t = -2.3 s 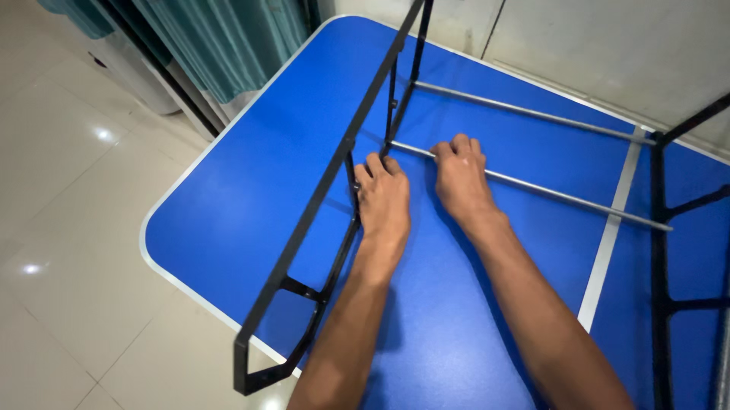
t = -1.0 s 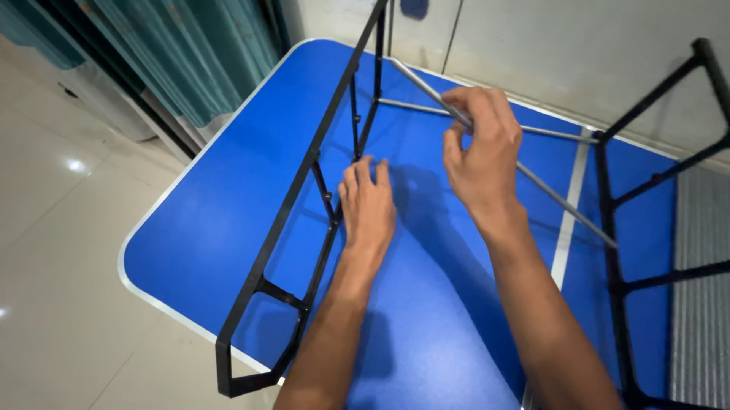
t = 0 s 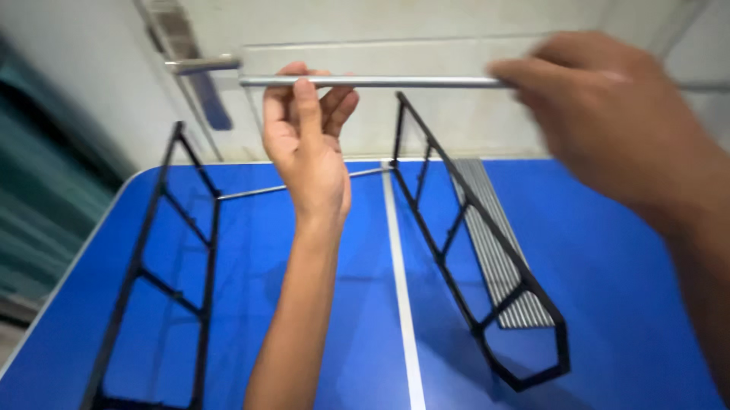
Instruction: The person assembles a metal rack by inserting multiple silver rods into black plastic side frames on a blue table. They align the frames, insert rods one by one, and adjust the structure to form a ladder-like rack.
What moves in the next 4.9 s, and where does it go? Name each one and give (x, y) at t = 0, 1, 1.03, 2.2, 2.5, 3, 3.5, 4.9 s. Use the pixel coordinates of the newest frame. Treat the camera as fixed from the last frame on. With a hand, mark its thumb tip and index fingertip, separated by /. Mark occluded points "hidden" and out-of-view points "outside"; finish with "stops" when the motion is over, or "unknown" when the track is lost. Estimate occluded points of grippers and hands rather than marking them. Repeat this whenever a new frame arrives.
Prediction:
black plastic side frame: (169, 279) (169, 279) (169, 279) (169, 279) (169, 279) (169, 279) (191, 310) (187, 331)
silver metal rod: (502, 82) (487, 248) (486, 248) hidden hidden hidden hidden hidden
silver metal rod: (306, 183) (306, 183) (306, 183) (306, 183) (306, 183) (306, 183) (325, 205) (325, 209)
left hand: (301, 86)/(301, 67) (483, 198)/(476, 206) (483, 198)/(476, 206) (348, 192)/(347, 189) (259, 221)/(257, 216) (249, 255)/(238, 237) (238, 252)/(225, 245) (223, 260)/(210, 253)
right hand: (523, 98)/(503, 75) (489, 259)/(487, 252) (488, 260)/(486, 254) (399, 341)/(391, 315) (291, 270)/(285, 262) (254, 222)/(240, 206) (238, 230)/(233, 225) (230, 235)/(220, 230)

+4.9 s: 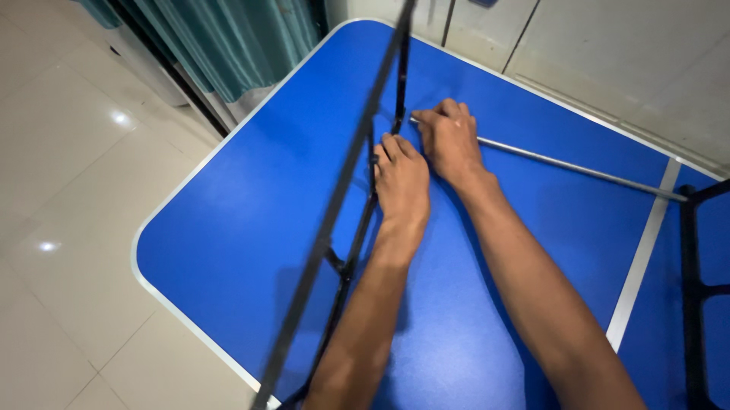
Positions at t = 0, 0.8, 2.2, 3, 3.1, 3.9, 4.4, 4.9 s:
black plastic side frame: (348, 216) (267, 221) (287, 196) stops
black plastic side frame: (707, 330) (707, 330) (707, 330) (707, 330) (707, 330) outside outside outside
silver metal rod: (547, 159) (546, 160) (560, 153) (529, 140) (519, 139) (493, 176) (484, 177) (491, 203)
left hand: (402, 152)/(394, 136) (400, 156)/(393, 137) (542, 150)/(561, 128) (684, 194)/(698, 171) (660, 192)/(666, 174) (666, 221)/(665, 211) (693, 216)/(662, 205) (712, 235)/(688, 206)
right hand: (423, 126)/(415, 114) (423, 129)/(417, 118) (598, 134)/(613, 93) outside outside (715, 318)/(716, 307) outside outside/(728, 281)

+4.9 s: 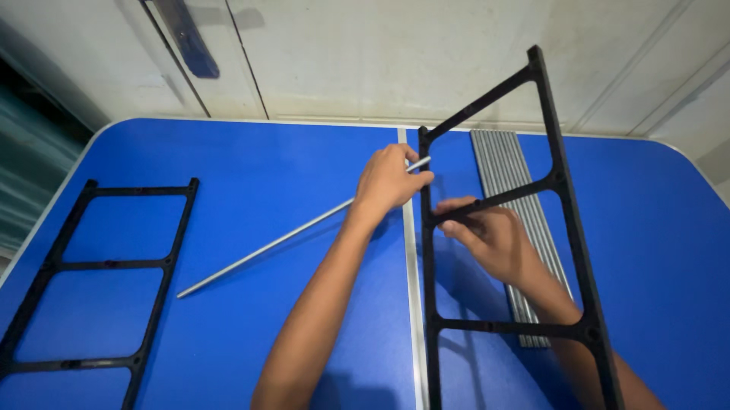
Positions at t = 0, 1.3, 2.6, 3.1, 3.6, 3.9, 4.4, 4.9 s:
black plastic side frame: (78, 344) (78, 344) (78, 344) (78, 344) (78, 344) (78, 344) (82, 339) (176, 270)
black plastic side frame: (510, 302) (407, 281) (420, 264) (412, 268) stops
silver metal rod: (306, 227) (298, 224) (506, 231) (498, 232) (504, 226) hidden hidden hidden
left hand: (428, 177)/(412, 163) (387, 138)/(385, 139) (484, 227)/(476, 197) (478, 227)/(482, 209) (482, 231)/(474, 201) (474, 186)/(465, 159) (185, 294)/(175, 271) (254, 248)/(251, 223)
right hand: (449, 225)/(441, 206) (452, 234)/(464, 216) (503, 235)/(508, 218) (496, 235)/(497, 224) (494, 234)/(500, 221) (456, 247)/(453, 224) (342, 300)/(330, 270) (354, 288)/(336, 264)

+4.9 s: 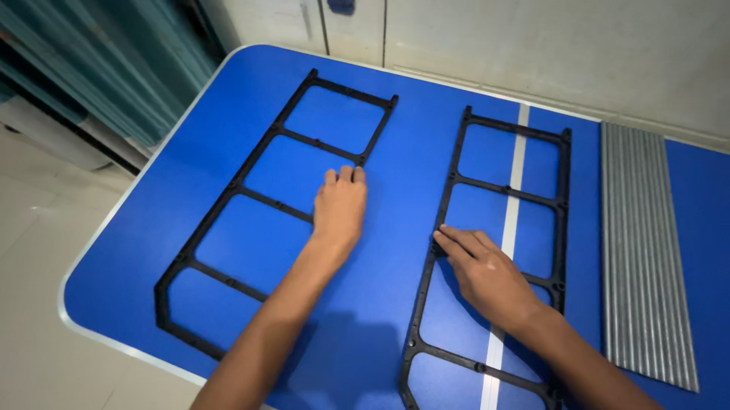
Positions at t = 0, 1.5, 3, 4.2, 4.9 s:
black plastic side frame: (279, 196) (314, 180) (308, 164) (308, 164) (297, 193)
black plastic side frame: (498, 253) (494, 238) stops
silver metal rod: hidden hidden (685, 258) outside (483, 131)
left hand: (351, 196)/(354, 171) (375, 175)/(379, 153) (615, 275)/(625, 246) (670, 229)/(664, 180) (375, 146)/(378, 134)
right hand: (449, 260)/(437, 231) (475, 252)/(444, 232) (688, 290)/(697, 276) outside (502, 181)/(468, 176)

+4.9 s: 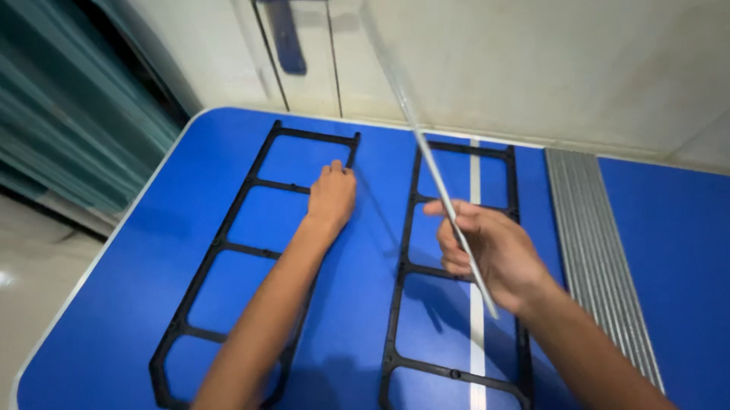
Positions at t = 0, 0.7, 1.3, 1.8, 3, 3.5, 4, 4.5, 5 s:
black plastic side frame: (269, 239) (250, 327) (239, 330) (238, 332) (159, 251) (163, 267) (170, 269) stops
black plastic side frame: (461, 262) (461, 262) (461, 262) (461, 262) (461, 262) (461, 262) (486, 259) (502, 255) (498, 257)
silver metal rod: (433, 169) (418, 98) (402, 100) (375, 109) (495, 197) (430, 189) (409, 190) (411, 193) (405, 201)
left hand: (343, 184)/(345, 173) (365, 214)/(355, 191) (360, 212)/(352, 191) (362, 213)/(352, 188) (399, 200)/(404, 176) (404, 193)/(413, 181) (396, 192)/(409, 179) (434, 213)/(442, 194) (437, 218)/(441, 209)
right hand: (457, 214)/(426, 211) (383, 173)/(382, 149) (362, 175)/(363, 155) (355, 178)/(356, 161) (450, 192)/(445, 186) (513, 238)/(541, 223) (542, 221)/(558, 198) (545, 201)/(552, 168) (502, 196)/(506, 176)

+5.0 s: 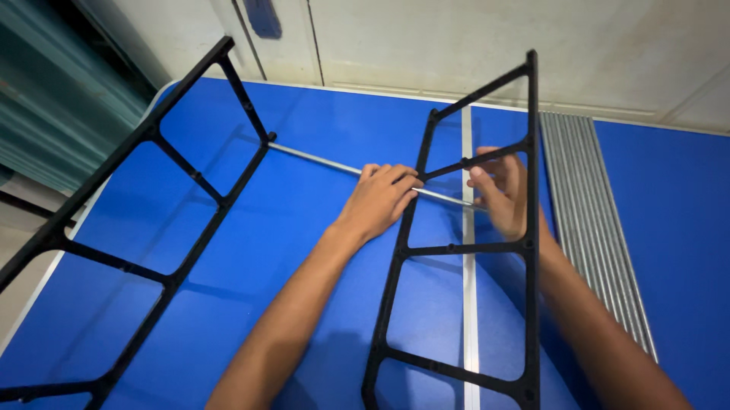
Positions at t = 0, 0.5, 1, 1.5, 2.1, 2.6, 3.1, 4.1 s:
black plastic side frame: (137, 251) (107, 243) (99, 243) (100, 272) stops
black plastic side frame: (470, 232) (517, 231) (504, 258) (536, 268) (550, 289) (556, 306) (542, 303) (544, 301)
silver metal rod: (382, 178) (356, 161) (342, 158) (337, 162) (336, 165) (339, 165) (341, 164) (368, 158)
left hand: (414, 195)/(419, 185) (382, 175)/(395, 162) (383, 169)/(384, 161) (382, 169)/(382, 162) (392, 174)/(400, 167) (392, 169)/(404, 164) (401, 166)/(409, 163) (429, 162)/(438, 161)
right hand: (478, 170)/(484, 150) (529, 153)/(526, 146) (464, 194)/(508, 169) (483, 193)/(510, 156) (464, 234)/(468, 203) (467, 240)/(470, 200) (467, 239)/(473, 201) (478, 235)/(489, 188)

